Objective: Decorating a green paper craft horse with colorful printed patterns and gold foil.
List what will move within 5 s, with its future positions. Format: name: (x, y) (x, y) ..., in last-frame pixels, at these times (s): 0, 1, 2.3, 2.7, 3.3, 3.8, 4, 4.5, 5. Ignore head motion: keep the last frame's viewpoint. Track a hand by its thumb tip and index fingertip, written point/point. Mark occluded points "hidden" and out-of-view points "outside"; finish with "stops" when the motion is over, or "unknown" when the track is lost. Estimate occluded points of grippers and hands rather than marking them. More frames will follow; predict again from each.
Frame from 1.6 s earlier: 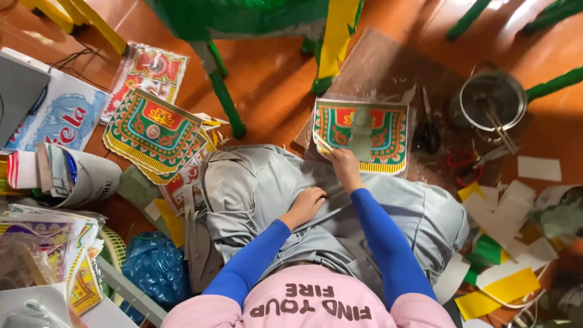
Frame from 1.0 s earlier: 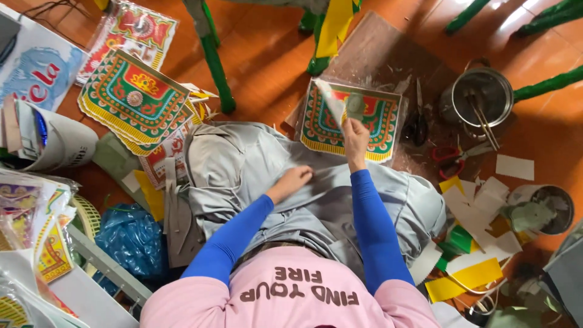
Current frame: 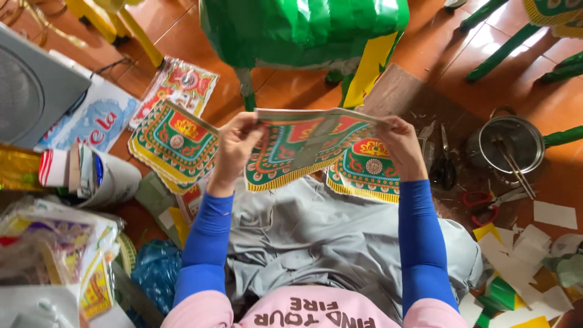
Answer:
green paper horse: (301, 32) (301, 32) (301, 32) (301, 32) (301, 32) (276, 39) (280, 44) (300, 33) (310, 16)
green and red printed saddle sheet: (310, 144) (304, 73) (306, 67) (305, 66) (300, 74) (282, 77) (284, 76) (286, 69) (286, 69)
left hand: (266, 129)/(267, 123) (240, 69)/(233, 76) (343, 16)/outside (342, 15)/outside (347, 12)/outside (209, 49)/(170, 33) (226, 63)/(206, 41) (251, 135)/(250, 125) (265, 145)/(261, 134)
right hand: (377, 130)/(378, 119) (374, 52)/(372, 57) (376, 41)/(409, 12) (369, 34)/(405, 5) (368, 157)/(367, 145) (369, 189)/(372, 183) (373, 187)/(372, 184) (363, 198)/(363, 195) (243, 127)/(243, 106)

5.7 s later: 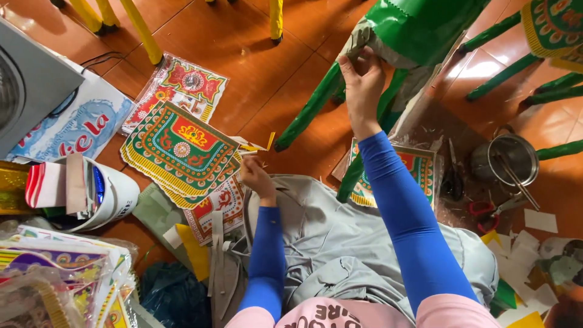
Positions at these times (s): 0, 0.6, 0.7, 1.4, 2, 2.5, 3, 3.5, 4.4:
green paper horse: (419, 27) (310, 43) (287, 55) (354, 53) (418, 50) stops
wooden glue brush: (516, 180) (516, 180) (516, 180) (516, 180) (516, 180) (481, 168) (464, 157) (458, 156) (383, 162)
left hand: (251, 156)/(262, 159) (246, 149)/(232, 144) (248, 149)/(224, 145) (266, 150)/(250, 143) (261, 155)/(253, 158) (311, 175)/(311, 170) (339, 176)/(336, 166) (344, 191)/(338, 152) (343, 200)/(337, 155)
right hand: (342, 56)/(352, 49) (353, 101)/(343, 86) (361, 98)/(352, 82) unknown

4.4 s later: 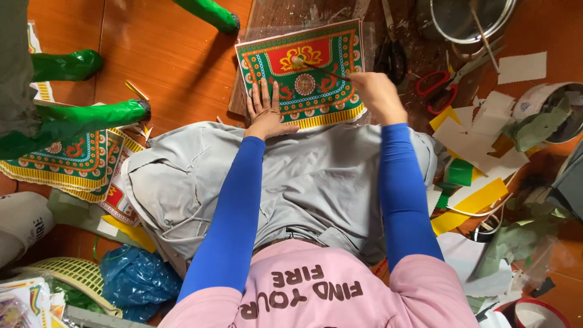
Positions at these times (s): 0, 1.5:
wooden glue brush: (326, 71) (444, 19)
left hand: (298, 132)/(274, 82) (289, 116)/(259, 68)
right hand: (353, 85)/(351, 80) (462, 58)/(458, 58)

